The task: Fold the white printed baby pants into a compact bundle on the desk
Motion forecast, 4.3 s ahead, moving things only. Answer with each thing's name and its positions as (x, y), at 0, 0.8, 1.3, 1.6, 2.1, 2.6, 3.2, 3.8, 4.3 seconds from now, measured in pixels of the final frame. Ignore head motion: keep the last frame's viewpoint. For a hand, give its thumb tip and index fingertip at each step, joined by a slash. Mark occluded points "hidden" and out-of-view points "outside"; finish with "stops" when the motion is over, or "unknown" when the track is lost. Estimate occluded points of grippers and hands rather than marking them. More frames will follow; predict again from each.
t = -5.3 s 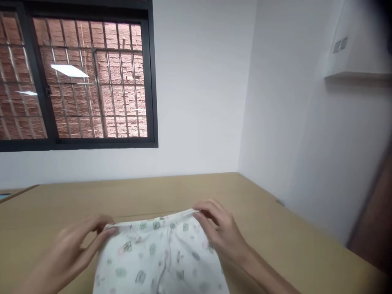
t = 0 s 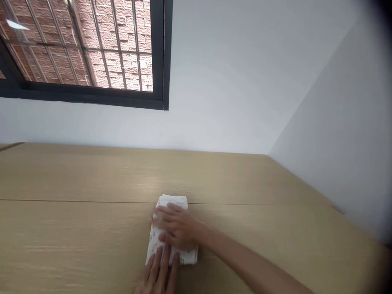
white printed baby pants: (172, 229) (174, 217) (175, 217) (172, 214) (166, 212) (170, 214) stops
left hand: (173, 273)/(176, 257) (158, 225)/(162, 227) (164, 199)/(166, 199) (179, 221)/(185, 204) (168, 221)/(174, 199) (168, 210)/(162, 192) stops
right hand: (160, 238)/(149, 222) (177, 202)/(174, 200) (188, 185)/(182, 192) (185, 190)/(178, 194) (166, 218)/(163, 195) (174, 211)/(172, 195) stops

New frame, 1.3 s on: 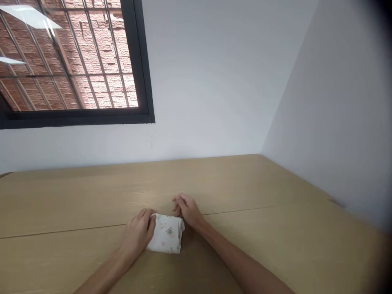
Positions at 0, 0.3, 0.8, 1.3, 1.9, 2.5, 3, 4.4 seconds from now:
white printed baby pants: (166, 234) (160, 232) (156, 230) (161, 231) stops
left hand: (153, 215)/(156, 215) (168, 239)/(174, 218) (160, 239)/(165, 213) (158, 227)/(153, 207) stops
right hand: (177, 197)/(173, 204) (171, 204)/(166, 209) (154, 237)/(151, 211) (164, 227)/(162, 209) stops

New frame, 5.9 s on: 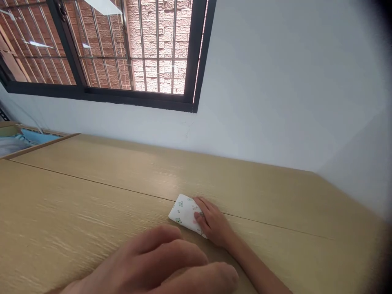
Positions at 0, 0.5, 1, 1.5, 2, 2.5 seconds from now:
white printed baby pants: (188, 215) (189, 214) (191, 215) (165, 236) (166, 229) (173, 245)
left hand: (193, 283)/(216, 247) (175, 196)/(163, 204) (181, 211)/(176, 212) (150, 238)/(145, 236) (155, 242)/(162, 224) (164, 258)/(162, 227)
right hand: (197, 213)/(193, 199) (207, 204)/(204, 206) (204, 207)/(203, 208) (181, 225)/(180, 220) (176, 253)/(170, 225) (176, 216)/(179, 197)

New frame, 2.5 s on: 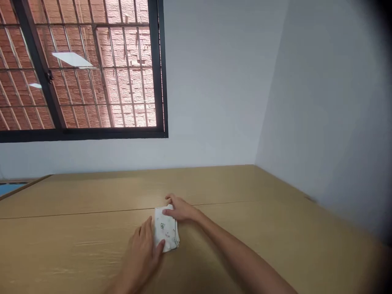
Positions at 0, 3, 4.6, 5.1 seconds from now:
white printed baby pants: (165, 229) (175, 247) (175, 235) (156, 255)
left hand: (161, 238)/(156, 219) (128, 206)/(126, 205) unknown
right hand: (164, 210)/(165, 197) (205, 192)/(199, 193) (186, 189)/(186, 190) (155, 196)/(158, 193)

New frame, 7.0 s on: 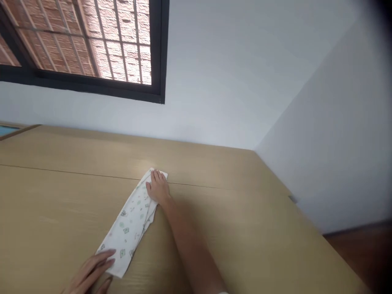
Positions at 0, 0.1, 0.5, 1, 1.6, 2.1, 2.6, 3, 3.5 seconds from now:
white printed baby pants: (134, 222) (133, 223) (133, 222) (133, 220) (129, 219) (135, 231) (139, 236) (143, 240) (140, 235)
right hand: (147, 183)/(152, 172) (147, 184)/(152, 173) (146, 183)/(151, 172) (147, 183)/(149, 171) (131, 209)/(131, 199) (140, 291)/(129, 281) unknown

